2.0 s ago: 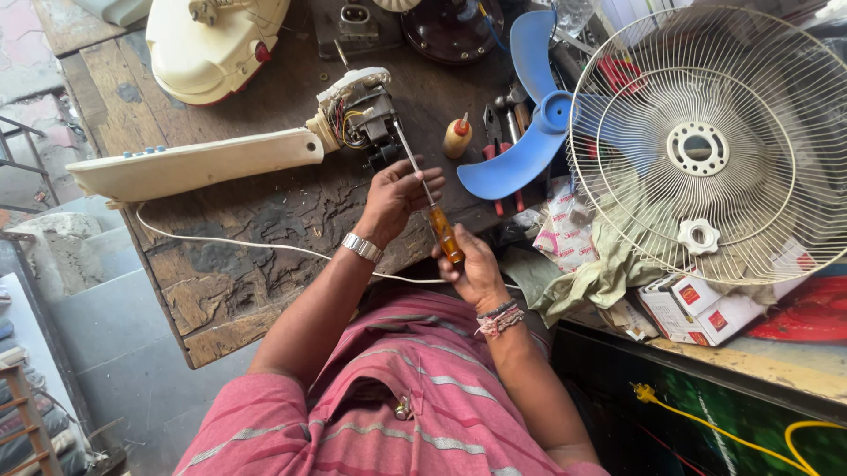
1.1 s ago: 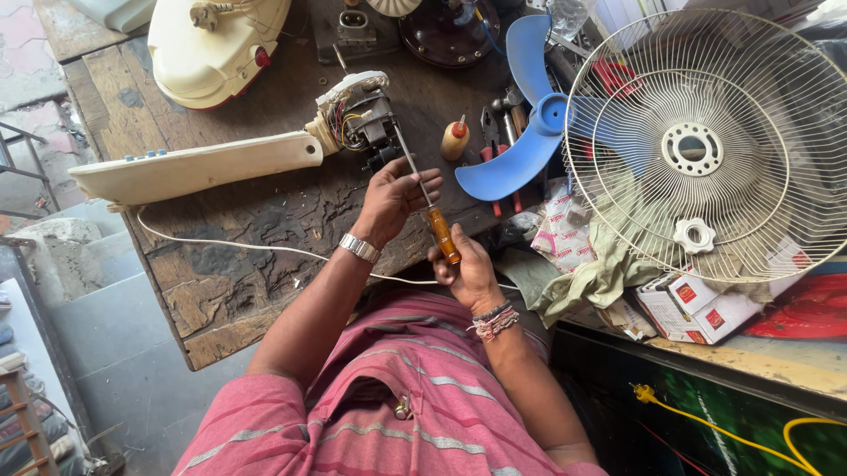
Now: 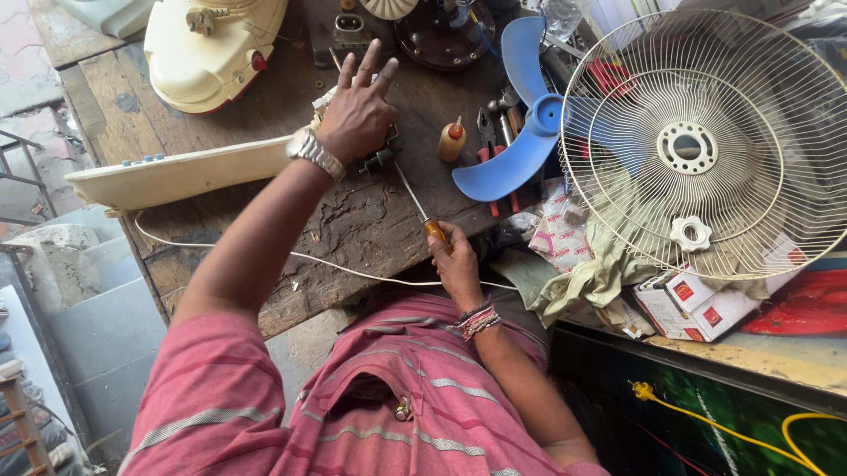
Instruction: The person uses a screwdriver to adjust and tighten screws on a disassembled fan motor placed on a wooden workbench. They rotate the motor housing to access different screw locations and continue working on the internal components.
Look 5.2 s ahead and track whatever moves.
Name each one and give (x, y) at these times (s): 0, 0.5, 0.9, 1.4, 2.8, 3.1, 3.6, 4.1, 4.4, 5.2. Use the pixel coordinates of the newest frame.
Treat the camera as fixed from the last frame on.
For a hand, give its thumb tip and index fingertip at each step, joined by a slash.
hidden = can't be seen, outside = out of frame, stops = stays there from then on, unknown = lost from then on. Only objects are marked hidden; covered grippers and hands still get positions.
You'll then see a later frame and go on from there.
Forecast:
left hand: (386, 115)/(391, 125) (390, 121)/(398, 119) (393, 122)/(397, 119) (392, 128)/(401, 119) (355, 140)/(335, 104) (354, 144)/(332, 103) (346, 142)/(336, 131) (363, 142)/(356, 151) (359, 140)/(351, 149) (358, 142)/(355, 155)

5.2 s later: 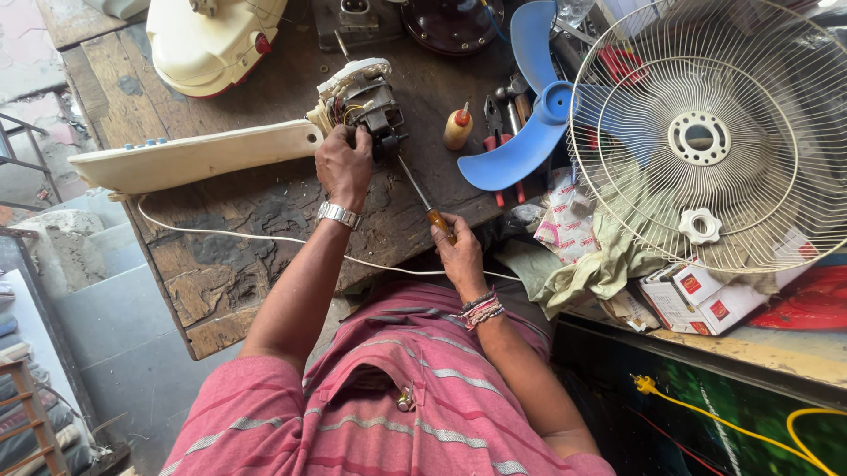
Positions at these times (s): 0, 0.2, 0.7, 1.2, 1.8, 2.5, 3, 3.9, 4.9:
orange-handled screwdriver: (430, 210) (430, 208) (431, 210) (431, 211) (429, 205) (430, 204) (430, 204) (435, 212) (489, 162)
fan motor with white mounting plate: (364, 103) (362, 100) (362, 102) (365, 104) (363, 100) (356, 71) (356, 63) (365, 54) (393, 89)
cream fan stand column with blue buttons: (199, 156) (199, 156) (199, 156) (199, 156) (199, 156) (198, 140) (193, 144) (212, 137) (213, 165)
left hand: (359, 127)/(357, 141) (362, 131)/(355, 143) (366, 144)/(361, 157) (340, 203)/(323, 198) (384, 169)/(382, 92) (369, 118)/(350, 44) (382, 114)/(387, 75) (369, 61)/(350, 5) (403, 118)/(377, 35)
right hand: (431, 227)/(436, 216) (431, 227)/(437, 216) (431, 227)/(437, 216) (430, 225)/(435, 215) (431, 223)/(436, 214) (432, 222)/(436, 213) (434, 223)/(437, 213) (438, 226)/(445, 213) (477, 165)/(498, 123)

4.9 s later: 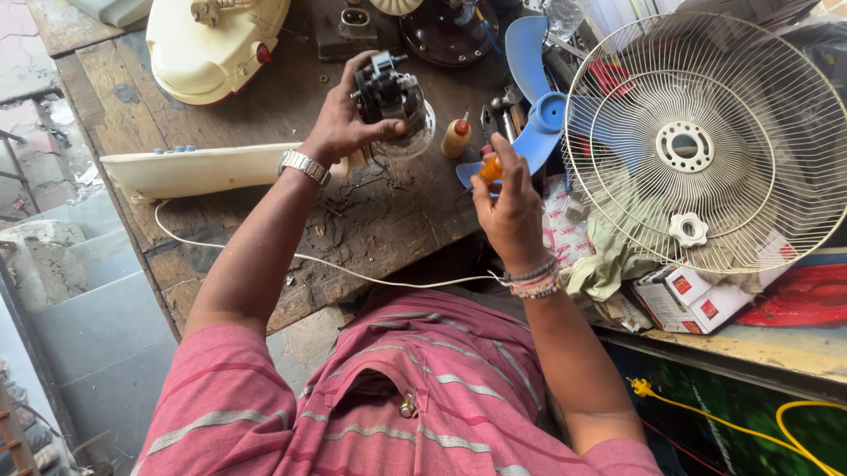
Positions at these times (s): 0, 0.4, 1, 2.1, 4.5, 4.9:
orange-handled screwdriver: (488, 171) (493, 75) (445, 50) (408, 57) stops
left hand: (404, 130)/(380, 52) (401, 140)/(376, 62) (404, 148)/(380, 70) stops
right hand: (476, 174)/(498, 133) (484, 75)/(546, 10) (431, 41)/outside outside/(373, 21) outside/(396, 16) outside/(371, 10)

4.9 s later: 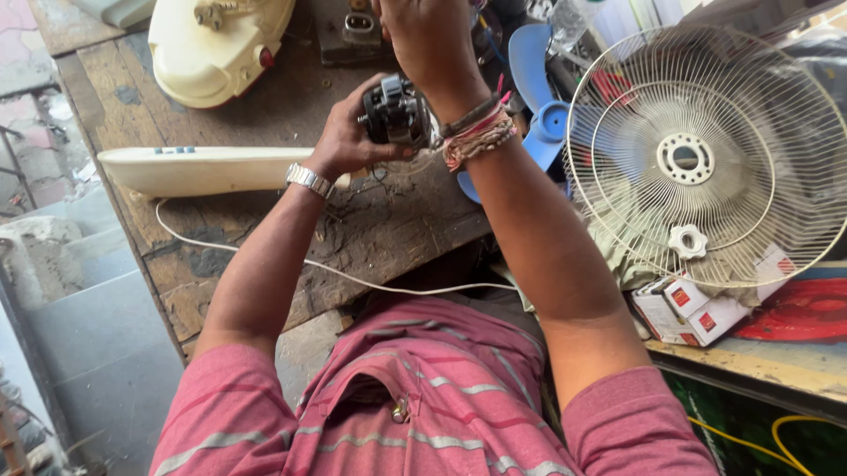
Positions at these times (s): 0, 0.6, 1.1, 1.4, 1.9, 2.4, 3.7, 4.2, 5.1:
cream fan stand column with blue buttons: (221, 169) (224, 163) (226, 165) (223, 163) (222, 165) (221, 164) (223, 191) stops
right hand: outside/(385, 14) outside/(398, 25) outside/(407, 30) outside/(416, 32) outside/(413, 33) outside/(405, 19) (390, 11)/(386, 44) outside/(408, 22) outside/(420, 31)

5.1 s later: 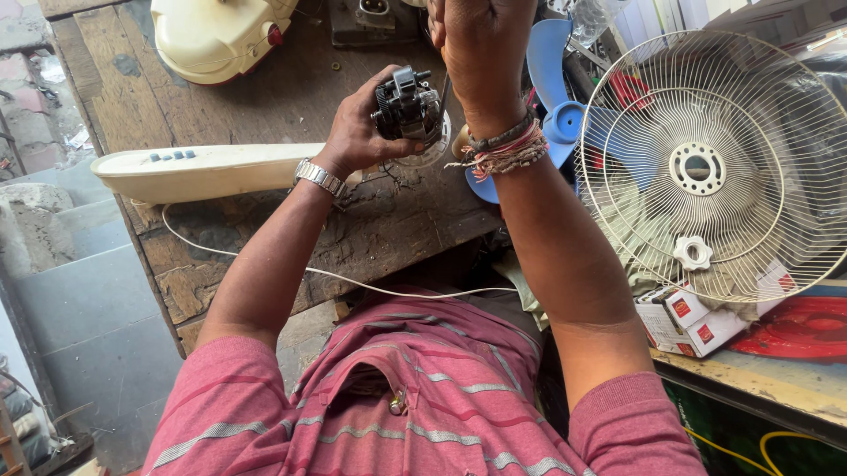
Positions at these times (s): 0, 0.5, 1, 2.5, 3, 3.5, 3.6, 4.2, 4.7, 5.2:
orange-handled screwdriver: (447, 74) (457, 67) (451, 66) (463, 59) (426, 100) (394, 96) (396, 96) (400, 97) (385, 71) (376, 111)
fan motor with white mounting plate: (410, 110) (413, 107) (411, 112) (410, 108) (412, 113) (408, 116) (408, 115) (408, 117) (394, 127) (394, 125)
left hand: (418, 149)/(402, 69) (417, 146)/(403, 67) (418, 151)/(403, 71) (413, 153)/(402, 65) (406, 161)/(396, 65) (408, 162)/(398, 66) (409, 163)/(398, 66) (410, 163)/(400, 69) (409, 162)/(400, 81) (405, 163)/(399, 88)
right hand: outside/(443, 23) outside/(455, 24) outside/(452, 20) outside (450, 1)/(435, 52) (397, 26)/(380, 15) (400, 29)/(384, 23) (404, 39)/(395, 40) (344, 57)/(339, 51) (357, 14)/(354, 53)

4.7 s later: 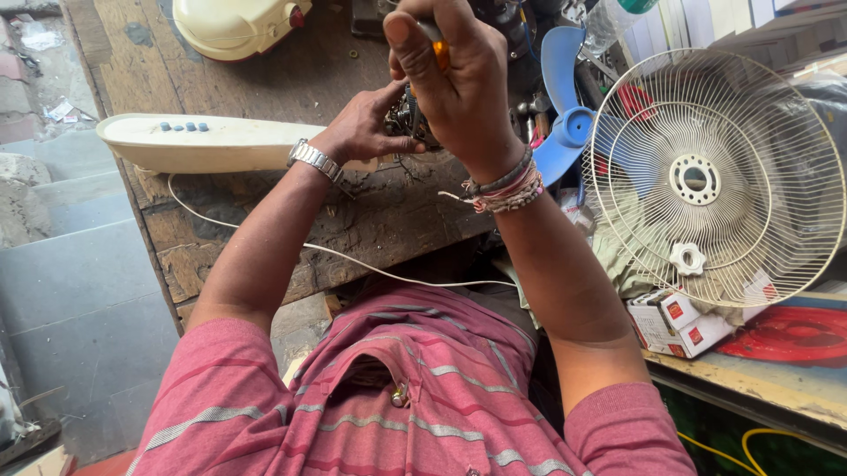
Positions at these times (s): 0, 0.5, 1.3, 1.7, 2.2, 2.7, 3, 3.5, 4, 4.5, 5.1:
orange-handled screwdriver: (438, 58) (421, 97) (439, 84) (439, 92) (419, 90) (405, 108) (399, 99) (407, 86) (412, 78) (407, 79) (404, 91)
left hand: (424, 155)/(421, 74) (421, 155)/(420, 80) (420, 156)/(418, 61) (421, 156)/(418, 60) (419, 150)/(412, 68) (418, 155)/(412, 100) (420, 150)/(411, 97) (418, 147)/(413, 76) (411, 139)/(407, 91) (413, 146)/(406, 92) (411, 147)/(402, 92)
right hand: (404, 40)/(393, 34) outside/(406, 38) outside/(439, 20) outside/(448, 32) (408, 33)/(400, 46) (376, 23)/(370, 45) (362, 35)/(364, 67) outside/(371, 35) outside/(341, 24) outside/(339, 27) (363, 33)/(358, 51)

